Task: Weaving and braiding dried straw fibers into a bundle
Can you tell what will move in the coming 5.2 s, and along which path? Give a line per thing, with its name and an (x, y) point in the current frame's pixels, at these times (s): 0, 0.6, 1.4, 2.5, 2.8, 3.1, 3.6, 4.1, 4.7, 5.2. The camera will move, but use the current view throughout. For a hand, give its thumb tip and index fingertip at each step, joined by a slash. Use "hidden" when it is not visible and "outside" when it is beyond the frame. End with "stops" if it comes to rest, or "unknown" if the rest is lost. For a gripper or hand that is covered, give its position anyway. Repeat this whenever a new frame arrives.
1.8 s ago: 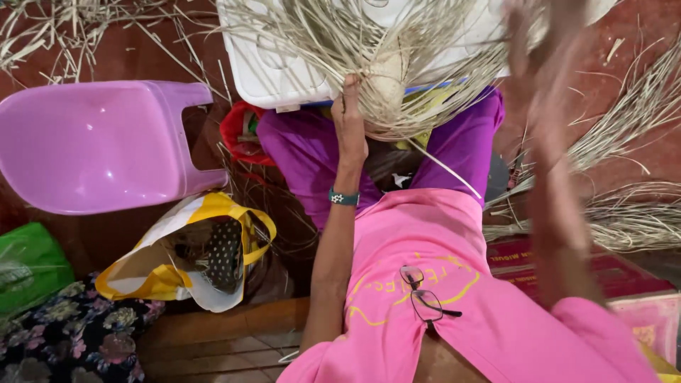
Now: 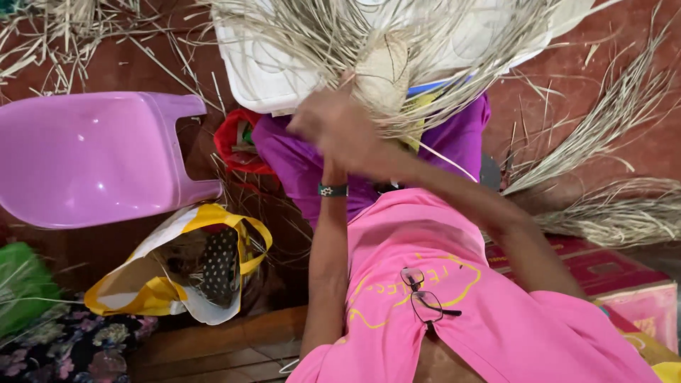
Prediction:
partly woven straw piece with loose strands: (381, 70) (359, 75) (370, 90) (351, 104) (346, 98) (346, 91) (351, 91) (351, 99) (348, 93) (349, 90)
left hand: (330, 96)/(323, 100) (336, 124)/(329, 112) (335, 116)/(344, 120) (333, 106)/(336, 117) (328, 101)/(324, 115) (327, 91)/(328, 104) (333, 98)/(337, 107) (337, 101)/(337, 95) (349, 124)/(344, 110) (343, 117)/(345, 112)
right hand: (296, 117)/(298, 127) (329, 90)/(322, 84) (391, 112)/(387, 77) (354, 97)/(331, 96) (348, 95)/(338, 83) (346, 92)/(334, 82) (340, 90)/(337, 87) (333, 97)/(322, 96) (339, 106)/(331, 102) (338, 112)/(337, 105)

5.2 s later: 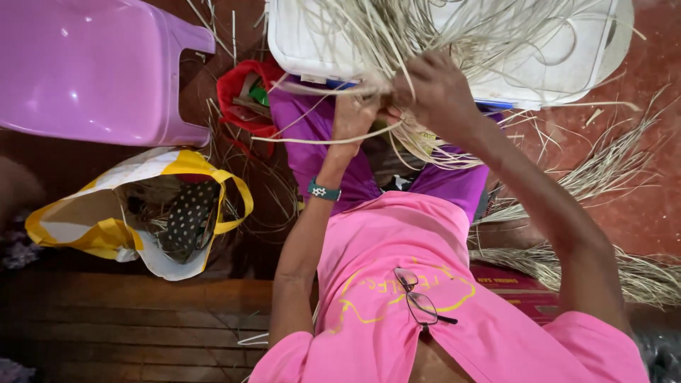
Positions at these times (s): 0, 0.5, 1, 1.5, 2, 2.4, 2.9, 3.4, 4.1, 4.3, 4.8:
partly woven straw piece with loose strands: (410, 72) (417, 74) (415, 78) (416, 82) (419, 80) (418, 86) (411, 77) (415, 73) (448, 68) (446, 73) (437, 73)
left hand: (390, 98)/(394, 94) (388, 101)/(389, 92) (384, 104)/(391, 98) (395, 107)/(397, 107) (390, 103)/(389, 92) (393, 111)/(396, 98) (397, 117)/(399, 99) (374, 95)/(375, 91) (400, 76)/(399, 62) (334, 33)/(338, 36) (362, 55)/(344, 64)
right hand: (393, 91)/(395, 84) (399, 79)/(405, 78) (403, 77)/(409, 70) (402, 75)/(402, 76) (409, 98)/(416, 99) (408, 67)/(407, 66) (396, 63)/(412, 60) (409, 88)/(414, 89) (400, 107)/(412, 103) (459, 93)/(463, 91) (469, 84)/(464, 78)

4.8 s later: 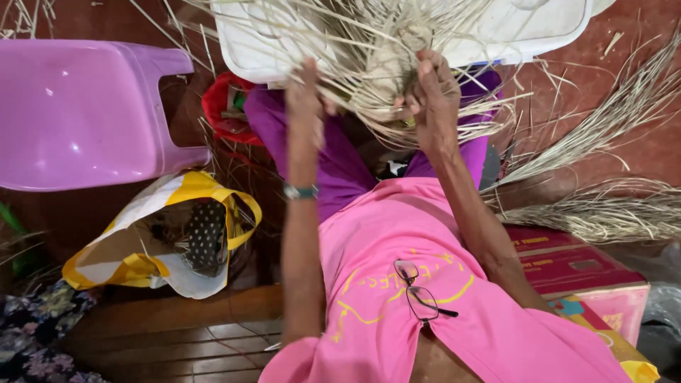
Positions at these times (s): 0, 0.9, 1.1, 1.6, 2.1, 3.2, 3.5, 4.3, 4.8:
partly woven straw piece with loose strands: (392, 59) (397, 58) (394, 54) (393, 53) (402, 45) (408, 57) (410, 59) (369, 54) (367, 57)
left hand: (307, 60)/(300, 67) (358, 69)/(359, 60) (348, 66)/(352, 57) (361, 71)/(356, 58) (359, 73)/(358, 62) (375, 78)/(369, 84) (380, 66)/(372, 68) (331, 114)/(330, 103) (323, 98)/(311, 83)
right hand: (424, 67)/(420, 59) (511, 23)/outside (552, 22)/(623, 4) (376, 79)/(366, 61) (365, 73)/(357, 60) (279, 131)/(279, 135) (279, 140)/(274, 142) (362, 73)/(356, 63) (359, 82)/(352, 70)

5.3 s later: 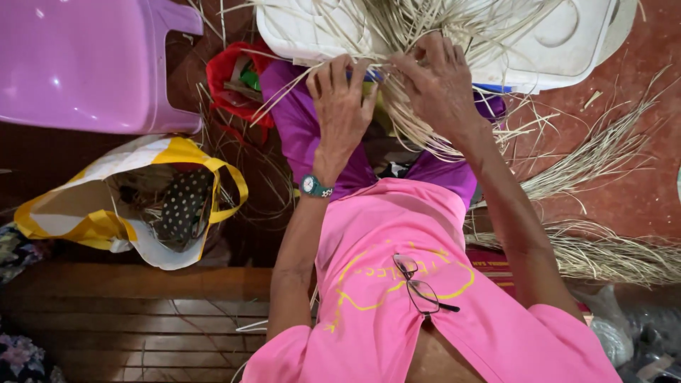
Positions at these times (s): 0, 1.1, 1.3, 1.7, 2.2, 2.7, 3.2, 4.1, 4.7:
partly woven straw piece with loose strands: (413, 55) (420, 70) (423, 67) (434, 70) (441, 73) (437, 76) (418, 70) (424, 67) (430, 60)
left hand: (376, 83)/(365, 59) (370, 76)/(363, 88) (366, 81)/(363, 96) (380, 94)/(380, 97) (399, 98)/(400, 105) (399, 86)/(402, 97) (395, 84)/(398, 89) (399, 92)/(409, 88) (404, 87)/(409, 82)
right hand: (406, 69)/(398, 62) (404, 109)/(401, 121) (413, 105)/(410, 117) (433, 98)/(425, 108) (416, 99)/(418, 115) (425, 113)/(431, 123) (417, 80)/(410, 68) (408, 81)/(407, 76) (404, 83)/(406, 67)

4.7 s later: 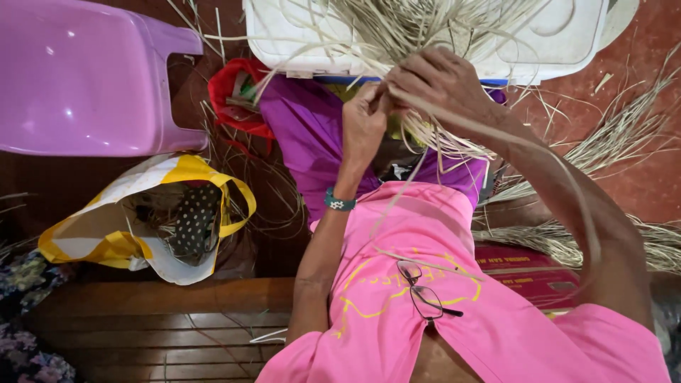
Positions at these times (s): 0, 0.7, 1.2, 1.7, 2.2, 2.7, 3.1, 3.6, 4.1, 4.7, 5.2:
partly woven straw piece with loose strands: (415, 64) (416, 66) (418, 66) (428, 62) (426, 64) (431, 60) (434, 56) (427, 65) (434, 62) (433, 56) (430, 54)
left hand: (393, 93)/(398, 87) (389, 91)/(397, 97) (400, 106)/(402, 90) (391, 88)/(397, 83) (390, 87)/(394, 85) (396, 83)/(399, 84) (405, 90)/(403, 77) (376, 81)/(380, 86) (399, 87)/(401, 89) (407, 86)/(402, 78) (393, 65)/(393, 67)
right hand: (391, 90)/(391, 74) (398, 90)/(395, 79) (399, 74)/(395, 66) (406, 87)/(399, 85) (397, 97)/(396, 97) (402, 86)/(402, 83) (394, 81)/(391, 70) (387, 111)/(381, 106) (408, 85)/(407, 84) (388, 65)/(381, 64) (423, 95)/(423, 84)

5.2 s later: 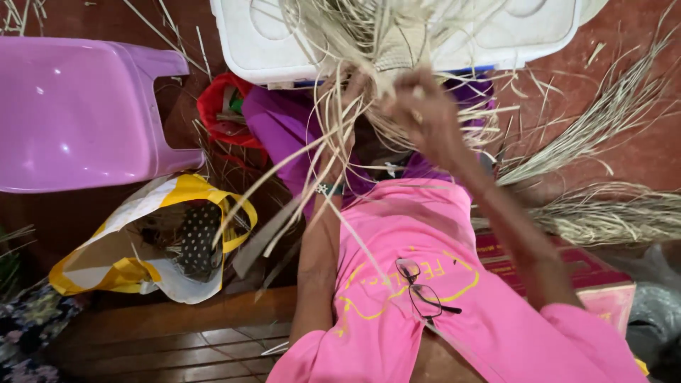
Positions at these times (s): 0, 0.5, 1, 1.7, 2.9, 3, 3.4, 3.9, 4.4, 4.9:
partly woven straw piece with loose strands: (399, 53) (413, 55) (415, 59) (417, 65) (427, 46) (427, 50) (445, 53) (455, 21) outside outside
left hand: (365, 68)/(366, 69) (369, 65)/(374, 61) outside/(256, 10) (373, 85)/(375, 86) (392, 46)/(379, 63) (390, 54)/(375, 61) (403, 34)/(406, 53) outside (348, 4)/outside (302, 26)/(297, 15)
right hand: (396, 96)/(394, 85) (375, 103)/(368, 106) (521, 137)/(551, 128) (389, 119)/(409, 127) (383, 124)/(436, 81) (408, 119)/(466, 64) (437, 131)/(475, 75) (439, 104)/(480, 47) (389, 79)/(386, 39) outside

